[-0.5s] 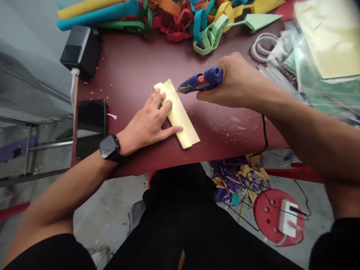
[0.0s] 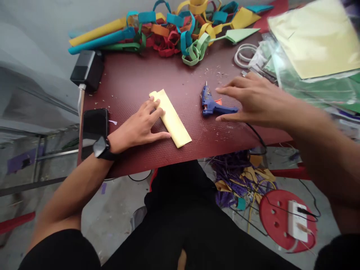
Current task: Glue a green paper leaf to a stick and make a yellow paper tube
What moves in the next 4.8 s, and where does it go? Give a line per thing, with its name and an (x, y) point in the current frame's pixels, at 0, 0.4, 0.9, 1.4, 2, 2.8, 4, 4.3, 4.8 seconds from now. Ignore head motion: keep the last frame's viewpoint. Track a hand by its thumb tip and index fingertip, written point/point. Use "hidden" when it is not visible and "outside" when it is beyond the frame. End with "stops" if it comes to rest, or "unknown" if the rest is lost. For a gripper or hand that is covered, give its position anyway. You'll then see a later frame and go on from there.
yellow paper tube: (170, 119) (171, 116) (169, 114) (172, 122) (163, 128) (165, 125) (178, 101) (177, 101) (180, 105)
left hand: (170, 135)/(165, 116) (164, 127)/(167, 115) (159, 122)/(166, 116) (161, 126)/(159, 125) (157, 135)/(157, 136) (162, 133)/(161, 126) (191, 100)/(180, 101) (193, 97)/(180, 99) (193, 98)/(182, 102)
right hand: (213, 114)/(214, 95) (181, 149)/(173, 143) (178, 146)/(174, 145) (183, 137)/(179, 138) (178, 131)/(176, 134) (173, 126)/(167, 121) (176, 75)/(175, 41) (179, 60)/(173, 44) (175, 71)/(172, 55)

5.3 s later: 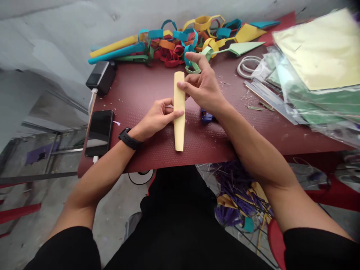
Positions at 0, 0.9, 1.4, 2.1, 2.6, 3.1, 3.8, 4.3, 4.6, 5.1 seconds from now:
yellow paper tube: (179, 111) (158, 90) (149, 85) (155, 75) (172, 69) (173, 73) (171, 77) (174, 74) stops
left hand: (190, 111)/(183, 107) (163, 84)/(159, 89) (152, 78)/(147, 83) (125, 64)/(122, 65) (146, 74)/(146, 77) (152, 80)/(154, 83) (151, 85)/(151, 87) (153, 83)/(152, 86) (152, 86)/(153, 88) (156, 94)/(157, 87)
right hand: (175, 78)/(180, 56) (169, 115)/(167, 79) (175, 127)/(165, 89) (178, 87)/(181, 83) (196, 64)/(210, 50) (194, 66)/(199, 71) (189, 83)/(193, 81) (190, 78)/(194, 82) (189, 83)/(195, 82) (190, 89)/(193, 85)

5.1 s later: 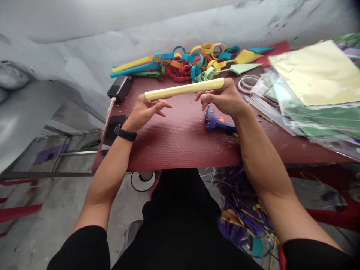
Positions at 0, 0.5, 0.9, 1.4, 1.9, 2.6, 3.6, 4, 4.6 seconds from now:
yellow paper tube: (184, 89) (183, 91) (185, 82) (184, 96) (195, 94) (205, 91) (200, 76) (205, 77) (189, 96)
left hand: (169, 103)/(169, 98) (168, 103)/(167, 99) (159, 94)/(159, 88) (174, 117)/(171, 108) (171, 116)/(172, 110) (174, 118)/(179, 108) (176, 98)/(181, 100) (185, 117)/(187, 107) (187, 115)/(186, 104)
right hand: (197, 100)/(200, 97) (198, 100)/(200, 101) (216, 72)/(207, 90) (217, 76)/(209, 96) (216, 72)/(217, 83) (231, 57)/(222, 77) (189, 87)/(192, 90) (204, 73)/(206, 89) (180, 106)/(192, 104)

